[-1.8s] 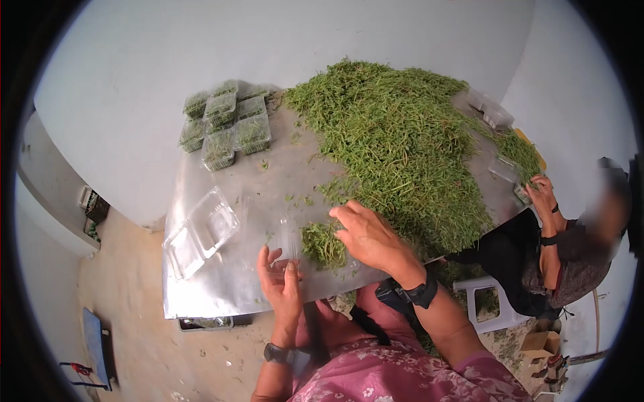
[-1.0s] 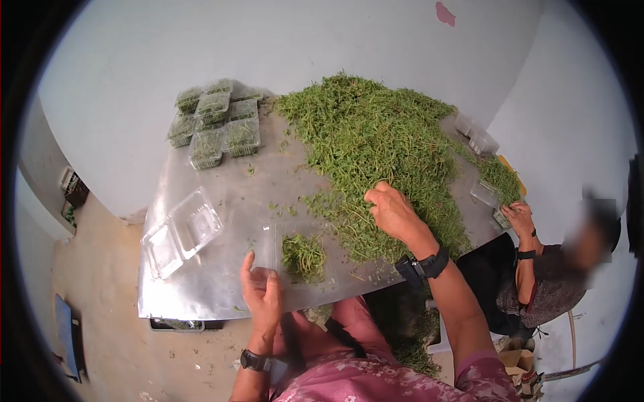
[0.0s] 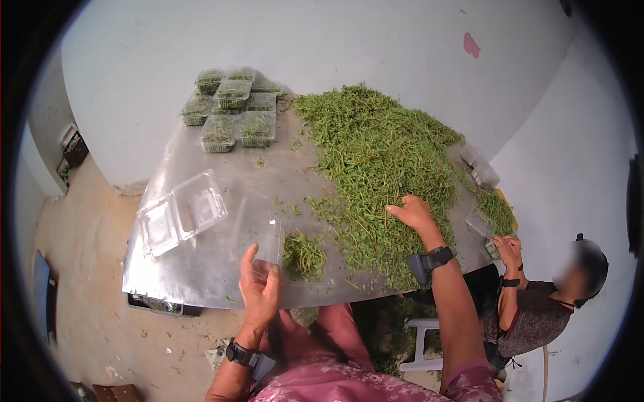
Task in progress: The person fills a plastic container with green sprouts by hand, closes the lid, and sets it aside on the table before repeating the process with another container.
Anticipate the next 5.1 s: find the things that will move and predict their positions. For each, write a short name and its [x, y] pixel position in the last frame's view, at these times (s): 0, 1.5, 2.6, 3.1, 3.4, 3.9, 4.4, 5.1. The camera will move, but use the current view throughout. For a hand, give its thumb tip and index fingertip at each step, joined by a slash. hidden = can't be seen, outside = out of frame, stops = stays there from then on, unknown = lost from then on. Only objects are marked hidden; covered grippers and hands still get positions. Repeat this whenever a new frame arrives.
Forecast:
right hand: [387, 209]/[402, 206] [387, 223]/[382, 215] [315, 249]/[310, 234] [295, 267]/[288, 264] [346, 223]/[345, 215] [380, 218]/[385, 214] [365, 210]/[369, 206] [315, 256]/[306, 239]

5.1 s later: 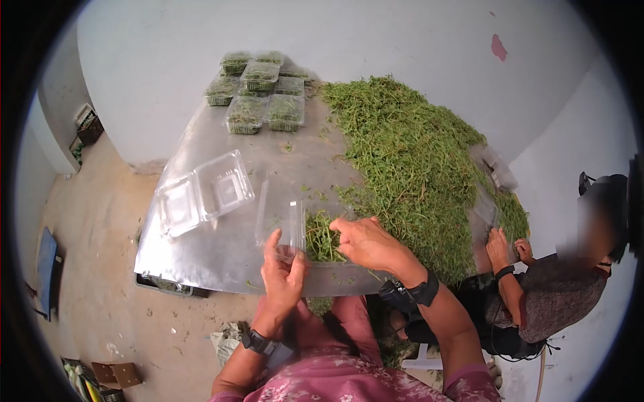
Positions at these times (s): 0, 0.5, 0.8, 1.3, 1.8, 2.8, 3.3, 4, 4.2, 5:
right hand: [343, 245]/[334, 227] [338, 227]/[334, 216] [319, 246]/[314, 237] [385, 204]/[401, 205] [399, 198]/[406, 198] [400, 205]/[408, 206] [347, 228]/[354, 216] [332, 210]/[332, 200] [330, 222]/[332, 206] [364, 225]/[362, 216]

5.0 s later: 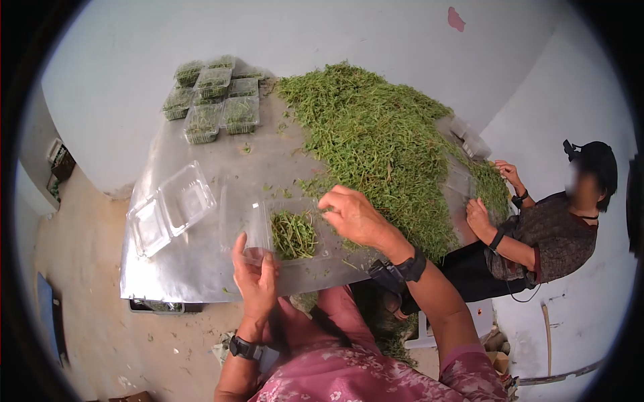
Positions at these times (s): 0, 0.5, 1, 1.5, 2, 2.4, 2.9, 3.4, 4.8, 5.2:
small bunch of green sprouts: hidden hidden [399, 195] [397, 195] [386, 201] [367, 194] [366, 192] [355, 172] [280, 235] [282, 236]
right hand: [327, 215]/[324, 206] [406, 215]/[399, 209] [398, 201]/[402, 194] [399, 202]/[401, 200] [389, 208]/[388, 201] [378, 202]/[365, 190] [371, 200]/[366, 192] [343, 177]/[345, 165] [284, 235]/[280, 236] [294, 238]/[286, 237]

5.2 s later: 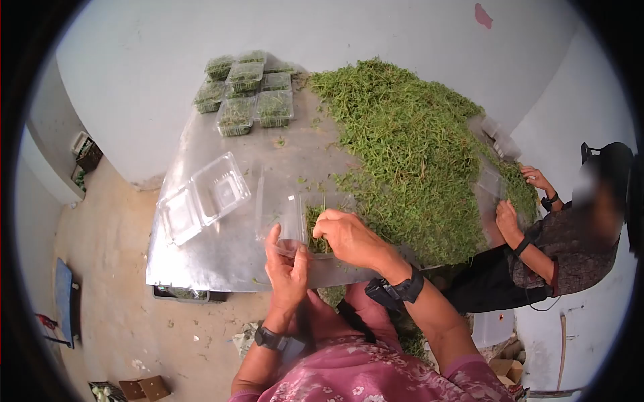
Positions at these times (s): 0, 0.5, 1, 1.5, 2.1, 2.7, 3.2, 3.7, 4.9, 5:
right hand: [328, 231]/[320, 230] [312, 263]/[326, 261] [325, 259]/[322, 254] [324, 256]/[327, 256] [340, 228]/[330, 221] [350, 206]/[348, 196] [341, 224]/[346, 206] [342, 225]/[339, 224] [453, 213]/[453, 209] [452, 212]/[452, 207]

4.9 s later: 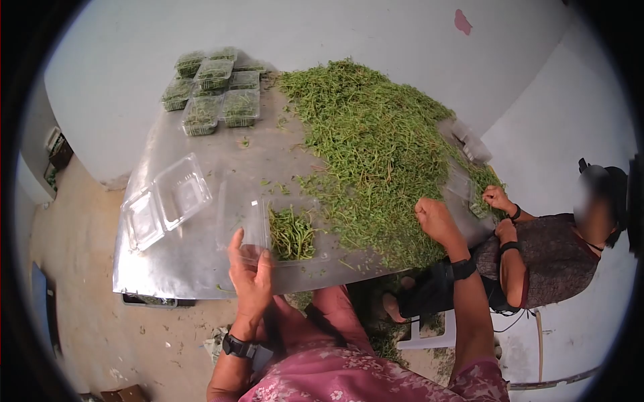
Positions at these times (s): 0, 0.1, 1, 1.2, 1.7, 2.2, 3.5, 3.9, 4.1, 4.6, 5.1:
right hand: [420, 216]/[420, 212] [419, 215]/[419, 210] [397, 213]/[387, 205] [398, 206]/[392, 197] [390, 203]/[372, 193] [390, 189]/[393, 177] [308, 232]/[304, 223] [303, 207]/[308, 203] [311, 222]/[317, 219] [302, 230]/[300, 223] [306, 213]/[306, 205]

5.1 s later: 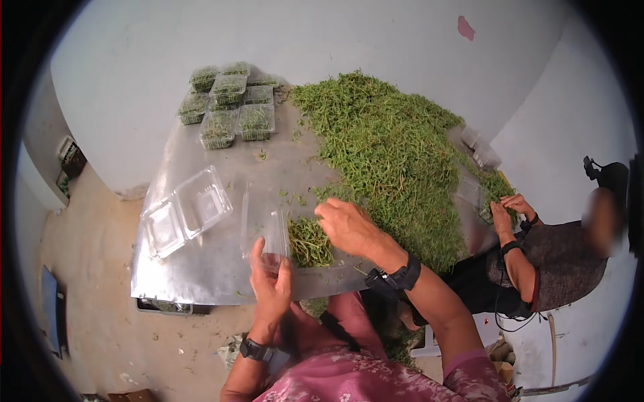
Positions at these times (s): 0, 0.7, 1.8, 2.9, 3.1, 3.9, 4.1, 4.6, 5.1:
right hand: [323, 222]/[323, 214] [399, 193]/[406, 194] [394, 182]/[395, 178] [387, 202]/[402, 200] [394, 211]/[406, 207] [394, 207]/[395, 205] [399, 206]/[404, 205] [399, 216]/[407, 201] [405, 213]/[409, 209]

